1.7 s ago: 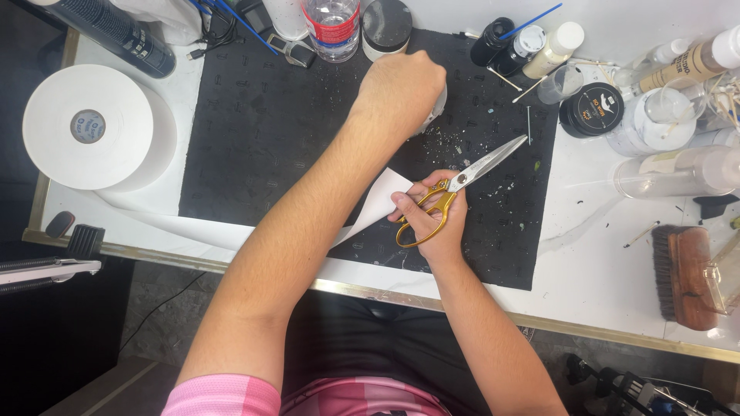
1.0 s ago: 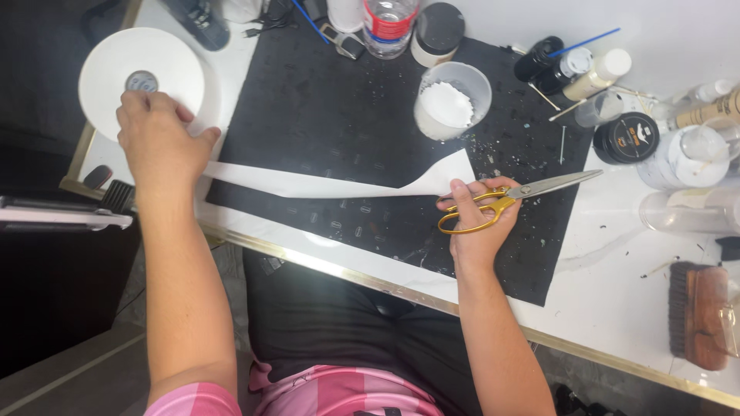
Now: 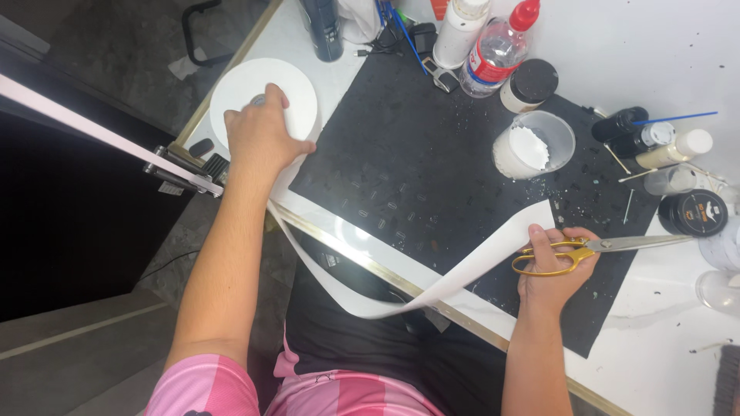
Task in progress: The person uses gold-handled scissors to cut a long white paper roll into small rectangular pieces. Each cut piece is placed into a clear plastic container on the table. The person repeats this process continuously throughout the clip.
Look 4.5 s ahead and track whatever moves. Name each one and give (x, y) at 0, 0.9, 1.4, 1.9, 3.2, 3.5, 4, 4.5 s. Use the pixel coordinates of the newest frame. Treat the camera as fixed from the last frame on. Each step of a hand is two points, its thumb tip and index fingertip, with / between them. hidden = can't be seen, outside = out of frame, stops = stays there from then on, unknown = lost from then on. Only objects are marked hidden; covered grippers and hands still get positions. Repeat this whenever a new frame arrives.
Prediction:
gold-handled scissors: (591, 246) (596, 238) (578, 231) (577, 227) (472, 191) (486, 190) stops
large white paper roll: (262, 107) (277, 93) (276, 97) (276, 92) (280, 104) (264, 99) (278, 102) (274, 102)
long white paper strip: (468, 268) (510, 325) (482, 357) (484, 367) (406, 284) (447, 294) (459, 305) (454, 299)
left hand: (318, 151)/(286, 106) (326, 140)/(291, 80) (334, 116)/(289, 90) (341, 97)/(279, 63) (326, 149)/(299, 99) (332, 126)/(275, 78) (328, 141)/(294, 106) (337, 87)/(284, 77)
right hand: (534, 231)/(571, 232) (531, 230)/(567, 229) (520, 227)/(552, 219) (517, 226)/(551, 216) (438, 216)/(446, 196) (440, 214)/(458, 193) stops

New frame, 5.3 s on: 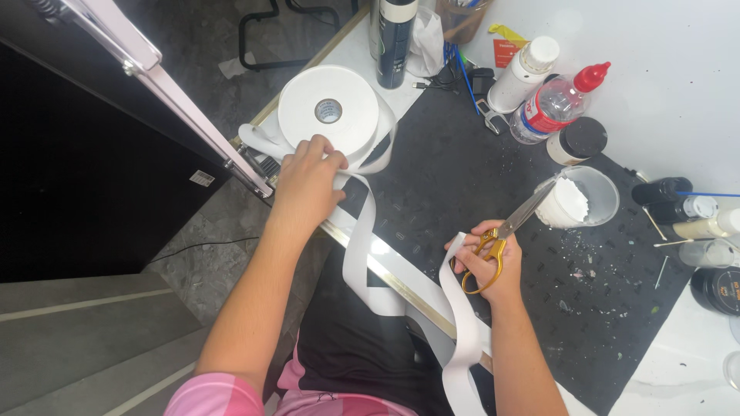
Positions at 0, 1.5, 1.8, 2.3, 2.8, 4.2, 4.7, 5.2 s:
long white paper strip: (464, 324) (462, 332) (460, 330) (463, 323) (468, 335) (450, 314) (448, 312) (434, 292)
left hand: (341, 198)/(343, 170) (368, 137)/(333, 114) (355, 153)/(330, 108) (384, 125)/(340, 91) (389, 123)/(343, 85) (389, 104)/(326, 64) (330, 226)/(324, 223) (339, 165)/(345, 124)

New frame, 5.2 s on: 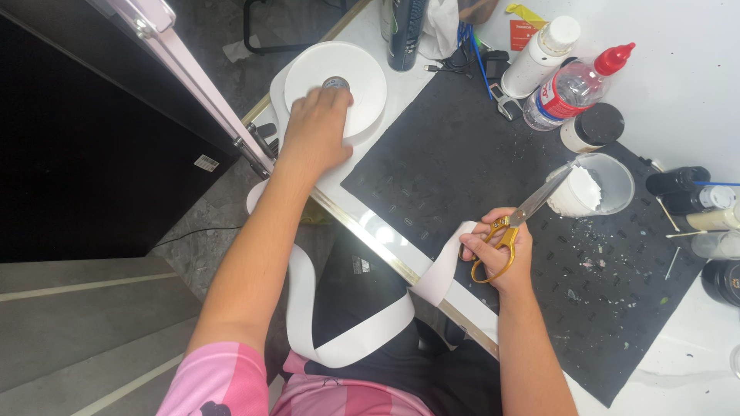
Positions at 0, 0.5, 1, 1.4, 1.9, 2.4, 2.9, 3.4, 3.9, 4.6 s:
gold-handled scissors: (516, 217) (517, 219) (518, 222) (514, 221) (515, 221) (516, 224) (515, 225) (519, 229) (587, 275) (621, 342)
long white paper strip: (438, 277) (441, 278) (450, 294) (454, 295) (445, 288) (441, 285) (443, 300) (444, 302) (505, 284) (538, 283)
left hand: (345, 147)/(353, 104) (379, 137)/(361, 82) (387, 140)/(359, 101) (398, 118)/(357, 91) (374, 135)/(348, 96) (402, 77)/(354, 58) (295, 191)/(261, 188) (297, 234)/(278, 224) (522, 292)/(516, 264) (553, 271)/(602, 257)
right hand: (468, 237)/(488, 218) (469, 240)/(489, 219) (469, 241)/(488, 222) (468, 242)/(486, 222) (470, 243)/(487, 223) (467, 245)/(486, 225) (468, 244)/(486, 225) (473, 245)/(491, 227) (532, 267)/(559, 262) (594, 376)/(606, 347)

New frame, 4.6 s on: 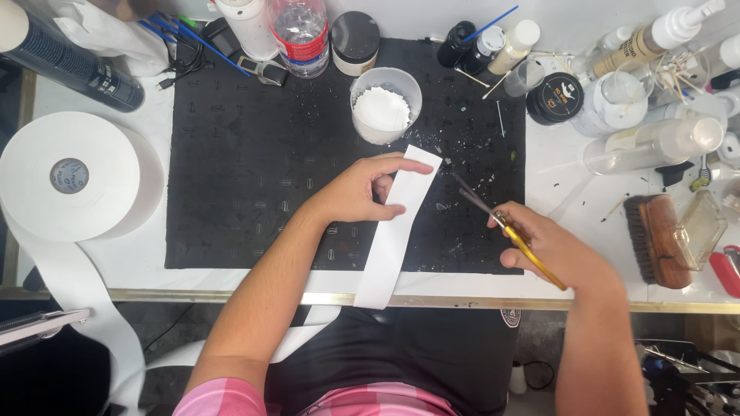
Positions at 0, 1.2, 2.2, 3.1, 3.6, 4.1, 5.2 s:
gold-handled scissors: (499, 220) (474, 216) (485, 223) (498, 206) (476, 220) (471, 219) (500, 191)
long white paper strip: (391, 237) (410, 245) (400, 243) (412, 242) stops
left hand: (398, 215)/(427, 173) (417, 226)/(449, 175) (392, 175)/(423, 122) (423, 208)/(434, 176) (419, 228)/(446, 190) (417, 228)/(444, 187) (425, 203)/(440, 157)
right hand: (493, 267)/(493, 230) (471, 253)/(477, 231) (488, 261)/(478, 241) (490, 242)/(482, 212) (479, 265)/(468, 228) (475, 257)/(471, 233) (478, 218)/(479, 205)

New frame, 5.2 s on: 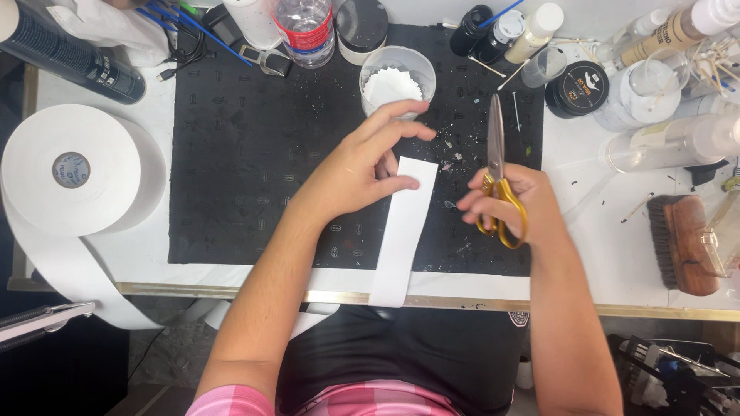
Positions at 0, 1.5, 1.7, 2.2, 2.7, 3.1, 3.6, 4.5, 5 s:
gold-handled scissors: (496, 173) (471, 201) (473, 201) (477, 208) (484, 209) (490, 173) (499, 169) (474, 207) (470, 214)
long white paper strip: (401, 235) (402, 236) (403, 236) (405, 225) (404, 226) (425, 238) (413, 231) (408, 238) (399, 221)
left hand: (413, 190)/(426, 141) (412, 207)/(436, 158) (413, 207)/(437, 158) (398, 163)/(406, 89) (393, 164)/(413, 104) (433, 194)/(425, 165) (422, 194)/(432, 166) (418, 217)/(440, 167) (403, 153)/(404, 78)
right hand: (473, 202)/(475, 188) (471, 241)/(464, 211) (470, 238)/(471, 213) (483, 229)/(475, 222) (494, 222)/(480, 221) (460, 203)/(471, 178) (495, 202)/(476, 176) (475, 242)/(471, 217) (477, 233)/(471, 226)

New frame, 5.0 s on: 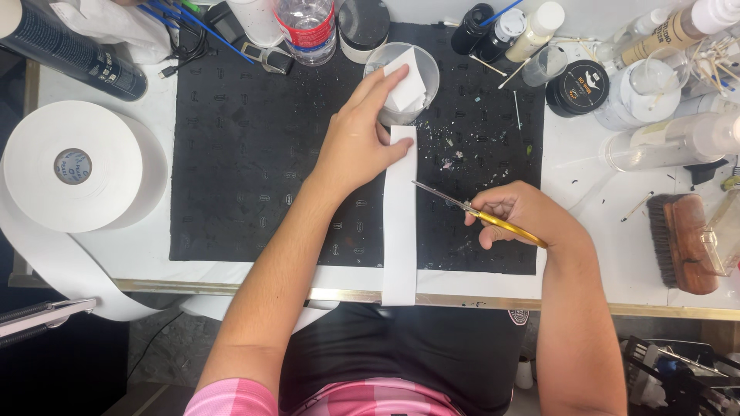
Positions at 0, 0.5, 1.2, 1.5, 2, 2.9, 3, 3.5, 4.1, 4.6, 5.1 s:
gold-handled scissors: (472, 211) (496, 205) (493, 160) (490, 166) (486, 205) (475, 198) (477, 198) (481, 212) (494, 174) (488, 154) (490, 211)
long white paper strip: (400, 220) (398, 224) (419, 228) (411, 231) (409, 234) (409, 236) (405, 240) (406, 221) (416, 237) (416, 229) (407, 231)
small white paper piece: hidden hidden hidden hidden hidden hidden (435, 155) (402, 71) (392, 88) stops
left hand: (403, 151)/(405, 75) (404, 167)/(413, 109) (426, 190)/(419, 164) (422, 188)/(435, 167) (422, 207)/(438, 156) (420, 210)/(437, 157) (418, 207)/(435, 151) (406, 145)/(406, 79) (423, 199)/(423, 154) (423, 192)/(415, 170) (421, 203)/(432, 165)
right hand: (479, 231)/(472, 224) (494, 208)/(482, 213) (453, 181)/(469, 160) (459, 196)/(469, 166) (490, 251)/(479, 211) (479, 235)/(480, 213) (481, 236)/(485, 213) (489, 235)/(481, 228) (478, 209)/(475, 183) (453, 179)/(470, 157) (494, 255)/(485, 220)

